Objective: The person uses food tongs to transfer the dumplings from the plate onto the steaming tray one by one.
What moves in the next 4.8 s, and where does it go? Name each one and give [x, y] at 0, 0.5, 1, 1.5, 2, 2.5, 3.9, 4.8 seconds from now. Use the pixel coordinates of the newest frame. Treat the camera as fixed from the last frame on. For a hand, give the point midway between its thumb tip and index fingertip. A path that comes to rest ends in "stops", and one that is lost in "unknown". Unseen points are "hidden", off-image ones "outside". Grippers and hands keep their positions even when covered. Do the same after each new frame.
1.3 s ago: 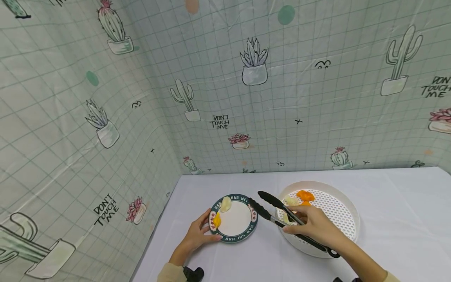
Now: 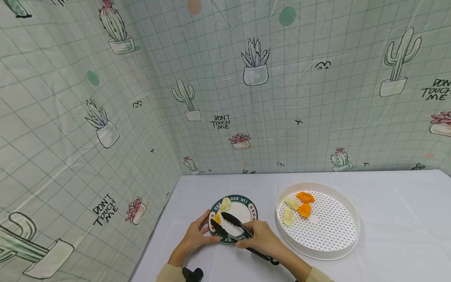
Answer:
black and steel food tongs: [245, 238] [241, 238] [241, 237] [244, 237] [256, 237] [273, 238] [343, 243] [349, 240]
yellow dumpling: [217, 219] [217, 219] [216, 219] [216, 218] [223, 214] [237, 213] [291, 217] [297, 232]
right hand: [239, 234] [237, 236] [236, 236] [238, 235] [249, 233] [269, 234] [336, 237] [342, 235]

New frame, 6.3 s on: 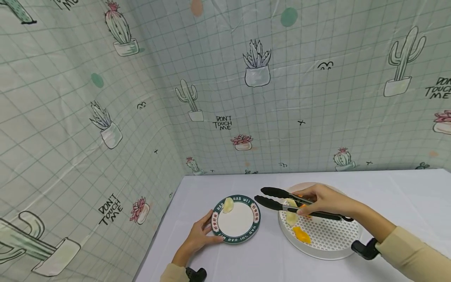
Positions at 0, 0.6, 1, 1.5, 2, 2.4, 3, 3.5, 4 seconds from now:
black and steel food tongs: [302, 205] [271, 209] [259, 211] [251, 216] [250, 218] [251, 218] [257, 217] [266, 218] [289, 225]
pale cream dumpling: [228, 205] [228, 205] [228, 205] [228, 205] [228, 203] [228, 202] [232, 200] [236, 199] [252, 203]
right hand: [295, 202] [266, 207] [256, 209] [249, 214] [247, 215] [248, 215] [253, 214] [262, 214] [284, 220]

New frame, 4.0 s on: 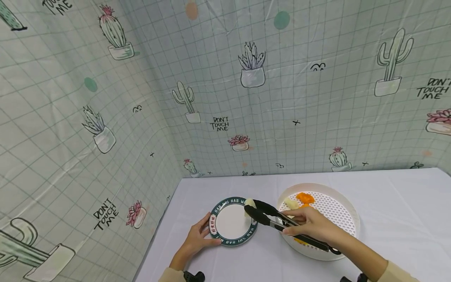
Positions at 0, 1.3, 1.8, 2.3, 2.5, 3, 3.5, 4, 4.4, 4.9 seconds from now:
black and steel food tongs: [287, 225] [355, 244] [363, 243] [364, 241] [365, 240] [366, 239] [369, 235] [361, 226] [343, 223] [315, 222]
pale cream dumpling: [249, 204] [305, 217] [311, 223] [314, 223] stops
right hand: [282, 220] [349, 235] [355, 238] unknown

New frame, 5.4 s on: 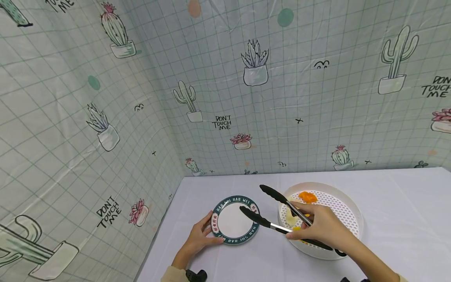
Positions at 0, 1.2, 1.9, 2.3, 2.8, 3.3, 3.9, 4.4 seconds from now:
black and steel food tongs: [294, 222] [256, 235] [254, 236] [253, 238] [254, 240] stops
right hand: [289, 217] [255, 230] [253, 232] [253, 234] [254, 235] [255, 238] [255, 238] [256, 227]

